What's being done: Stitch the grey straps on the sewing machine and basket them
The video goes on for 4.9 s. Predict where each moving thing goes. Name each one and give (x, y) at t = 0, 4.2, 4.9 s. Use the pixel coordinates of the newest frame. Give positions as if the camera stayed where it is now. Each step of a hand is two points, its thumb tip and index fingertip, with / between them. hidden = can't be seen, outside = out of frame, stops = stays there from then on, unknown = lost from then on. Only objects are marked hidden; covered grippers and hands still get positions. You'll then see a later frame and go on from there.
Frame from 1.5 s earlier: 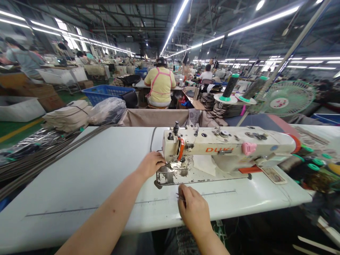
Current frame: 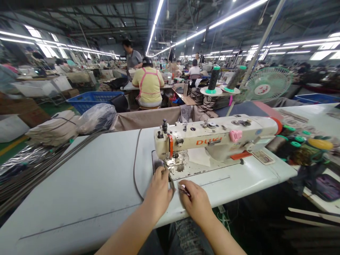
grey strap: (134, 166) (172, 198) (175, 195)
grey strap: hidden (270, 209) (223, 186)
small metal thread snips: (184, 189) (269, 217) hidden
left hand: (169, 188)/(170, 171) (162, 188)/(170, 182) (168, 184)/(171, 180)
right hand: (186, 191)/(179, 185) (262, 203)/(252, 207) (219, 197)/(218, 189)

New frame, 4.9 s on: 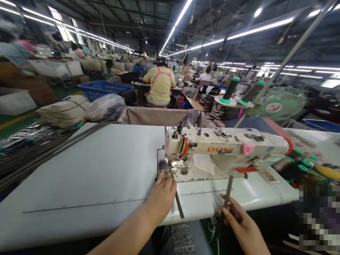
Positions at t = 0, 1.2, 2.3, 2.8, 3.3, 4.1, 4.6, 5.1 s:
grey strap: (177, 197) (165, 136) (166, 132) (167, 132) (167, 132) (143, 143) (129, 149) (124, 152)
grey strap: (227, 197) (200, 196) (174, 185) (173, 183) (173, 181) (170, 169) stops
small metal thread snips: hidden hidden (179, 194) (178, 189) (178, 188) (164, 182) (149, 174) (161, 183)
left hand: (171, 185)/(174, 181) (170, 180)/(172, 173) (170, 153)/(170, 146) unknown
right hand: (223, 207)/(220, 199) (203, 207)/(201, 199) (177, 194)/(173, 183) (176, 189)/(173, 179) (177, 186)/(174, 178) (166, 180)/(162, 186) (151, 169)/(147, 180) (162, 182)/(162, 182)

